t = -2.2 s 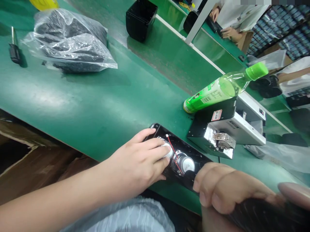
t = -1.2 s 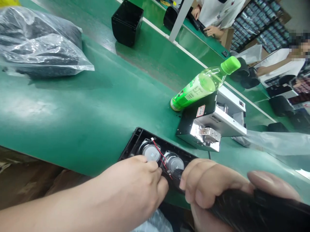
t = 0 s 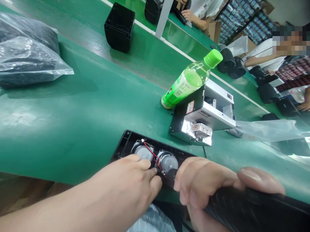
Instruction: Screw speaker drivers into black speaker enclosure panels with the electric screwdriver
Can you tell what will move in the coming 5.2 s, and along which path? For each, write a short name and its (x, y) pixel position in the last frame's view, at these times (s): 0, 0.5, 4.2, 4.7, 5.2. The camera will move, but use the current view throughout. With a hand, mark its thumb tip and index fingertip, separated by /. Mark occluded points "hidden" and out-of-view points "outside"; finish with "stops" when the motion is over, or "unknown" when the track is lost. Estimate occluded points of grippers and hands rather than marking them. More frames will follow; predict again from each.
black electric screwdriver: (235, 205) (231, 212) (237, 216) outside outside
right hand: (235, 175)/(207, 220) (214, 166)/(201, 217) outside unknown

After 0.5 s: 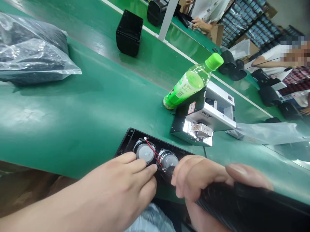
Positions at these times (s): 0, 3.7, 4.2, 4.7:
black electric screwdriver: (228, 202) (234, 208) (304, 171) outside
black speaker panel with two drivers: hidden (152, 160) (160, 160) (156, 159)
right hand: (214, 162)/(200, 207) (257, 225)/(243, 222) unknown

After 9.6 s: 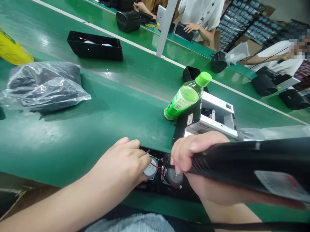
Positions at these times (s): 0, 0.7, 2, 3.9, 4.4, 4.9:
black electric screwdriver: hidden (232, 161) outside hidden hidden (237, 214)
black speaker panel with two drivers: (161, 173) (161, 173) (174, 173) stops
left hand: (143, 177)/(142, 171) (141, 174)/(140, 171) (155, 170)/(163, 162) (160, 175)/(166, 167) (160, 178)/(158, 172) (161, 179)/(158, 173)

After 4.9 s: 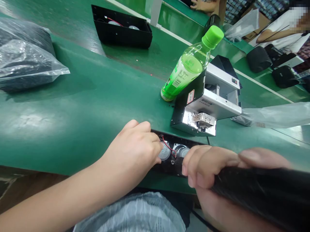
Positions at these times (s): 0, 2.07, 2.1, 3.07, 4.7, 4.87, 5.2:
black electric screwdriver: (247, 188) hidden hidden (232, 111) outside hidden (251, 200)
black speaker panel with two drivers: (172, 155) (184, 159) (184, 159) (181, 158) (186, 160) (184, 158) (182, 160)
left hand: (158, 160)/(155, 155) (172, 186)/(162, 127) (172, 187)/(162, 127) (173, 185)/(163, 126) (168, 177)/(160, 127) (168, 179)/(161, 128) (172, 186)/(164, 128)

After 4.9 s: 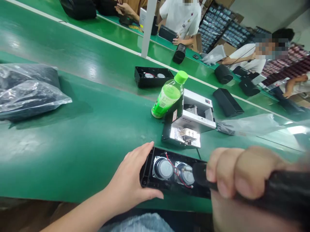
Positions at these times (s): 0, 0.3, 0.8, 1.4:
black electric screwdriver: (269, 186) (206, 198) (207, 191) (187, 212)
left hand: (163, 196)/(153, 144) (166, 203)/(155, 144) stops
right hand: (307, 210)/(286, 195) (188, 180)/(213, 177) (201, 171)/(219, 157) (176, 179)/(170, 215)

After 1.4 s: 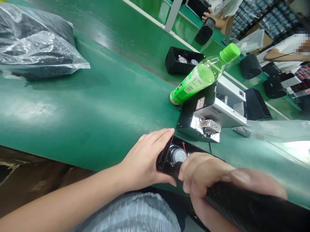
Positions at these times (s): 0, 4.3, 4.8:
black electric screwdriver: (237, 205) hidden (309, 210)
black speaker panel with two drivers: (189, 164) (194, 160) (194, 161)
left hand: (177, 187)/(176, 130) (177, 177)/(175, 126) (176, 176)/(173, 126)

